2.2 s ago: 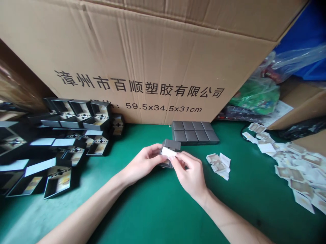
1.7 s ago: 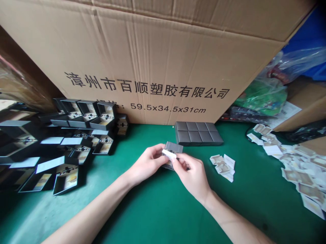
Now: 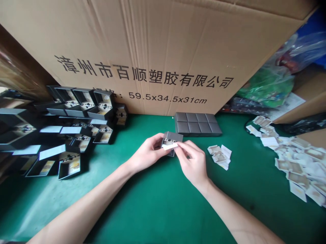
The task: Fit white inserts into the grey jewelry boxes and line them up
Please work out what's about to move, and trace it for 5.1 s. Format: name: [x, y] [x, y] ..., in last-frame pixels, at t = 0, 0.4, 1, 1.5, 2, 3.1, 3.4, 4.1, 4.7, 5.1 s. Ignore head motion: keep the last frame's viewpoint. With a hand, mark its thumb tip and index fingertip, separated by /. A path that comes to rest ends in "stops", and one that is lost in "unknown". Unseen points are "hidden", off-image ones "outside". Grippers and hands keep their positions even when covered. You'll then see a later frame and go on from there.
grey hinged jewelry box: [171, 143] [171, 143] [174, 147] [175, 153] [174, 152] stops
left hand: [175, 148]/[173, 143] [173, 147]/[173, 142] [173, 151]/[176, 146] [174, 156]/[177, 151] [169, 153]/[177, 146] [164, 151]/[174, 141] [167, 149]/[173, 139] [168, 149]/[174, 141] [166, 148]/[174, 142] [170, 149]/[174, 142]
right hand: [177, 147]/[171, 145] [177, 146]/[173, 144] [172, 150]/[184, 140] [173, 149]/[172, 141] [178, 148]/[177, 138] [180, 152]/[170, 137] stops

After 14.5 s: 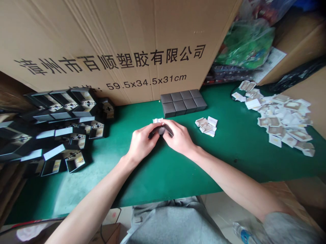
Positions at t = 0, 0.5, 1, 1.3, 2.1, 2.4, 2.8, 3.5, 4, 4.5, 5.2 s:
grey hinged jewelry box: [161, 131] [161, 131] [161, 131] [159, 131] [153, 126] [154, 127] [153, 126] [154, 122] [152, 121] [147, 120] [148, 119]
thin white lid liner: [161, 131] [161, 130] [162, 130] [161, 130] [153, 125] [154, 126] [153, 124] [156, 120] [153, 118] [148, 117] [148, 116]
white slotted ring insert: [203, 125] [203, 125] [203, 125] [203, 125] [203, 125] [202, 126] [173, 135] [159, 135] [158, 141] [156, 141] [162, 133]
left hand: [157, 132]/[162, 124] [155, 133]/[162, 124] [159, 132]/[162, 124] [152, 130]/[157, 124] [147, 121]/[151, 119] [149, 121]/[153, 120] [147, 121]/[151, 118] [145, 118]/[151, 114] [142, 117]/[149, 114] [142, 122]/[144, 116] [147, 120]/[147, 116]
right hand: [167, 131]/[159, 121] [168, 132]/[158, 121] [168, 130]/[157, 120] [161, 133]/[157, 121] [197, 126]/[195, 116] [202, 135]/[194, 116] [170, 142]/[167, 130] [162, 143]/[163, 132] [161, 146]/[155, 136] [162, 147]/[154, 132] [166, 139]/[163, 131]

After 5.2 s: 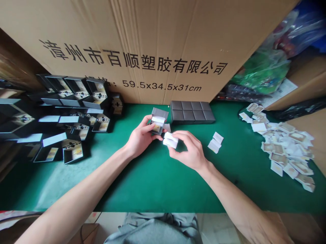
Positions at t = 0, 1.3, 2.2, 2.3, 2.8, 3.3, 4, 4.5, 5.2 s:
grey hinged jewelry box: [158, 123] [172, 129] [172, 132] [172, 132] [172, 131] [168, 132] [168, 133] [167, 132] [168, 130]
thin white lid liner: [158, 120] [170, 128] [170, 129] [170, 129] [169, 129] [169, 129] [169, 131] [168, 131] [168, 128]
left hand: [157, 123]/[157, 119] [168, 131]/[170, 120] [165, 131]/[171, 123] [166, 131]/[170, 124] [171, 134]/[172, 126] [168, 131]/[172, 127] [173, 149]/[175, 127] [173, 148]/[173, 123] [170, 131]/[172, 124]

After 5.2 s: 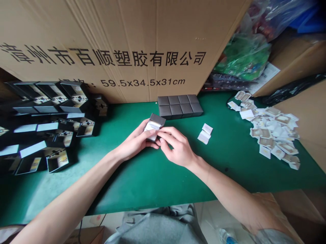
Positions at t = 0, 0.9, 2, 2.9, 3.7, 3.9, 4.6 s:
grey hinged jewelry box: [154, 127] [161, 134] [159, 136] stops
thin white lid liner: [153, 126] [158, 133] stops
white slotted ring insert: [151, 135] [158, 143] [155, 145] stops
left hand: [155, 129]/[158, 121] [163, 133]/[163, 128] [160, 134]/[162, 131] [160, 133]/[162, 130] [160, 136]/[161, 133] [160, 138]/[161, 135] [158, 133]/[159, 132]
right hand: [163, 140]/[154, 134] [165, 135]/[162, 133] [163, 139]/[159, 138] [164, 139]/[156, 132] [165, 141]/[155, 133] [164, 141]/[155, 135] [165, 140]/[160, 140]

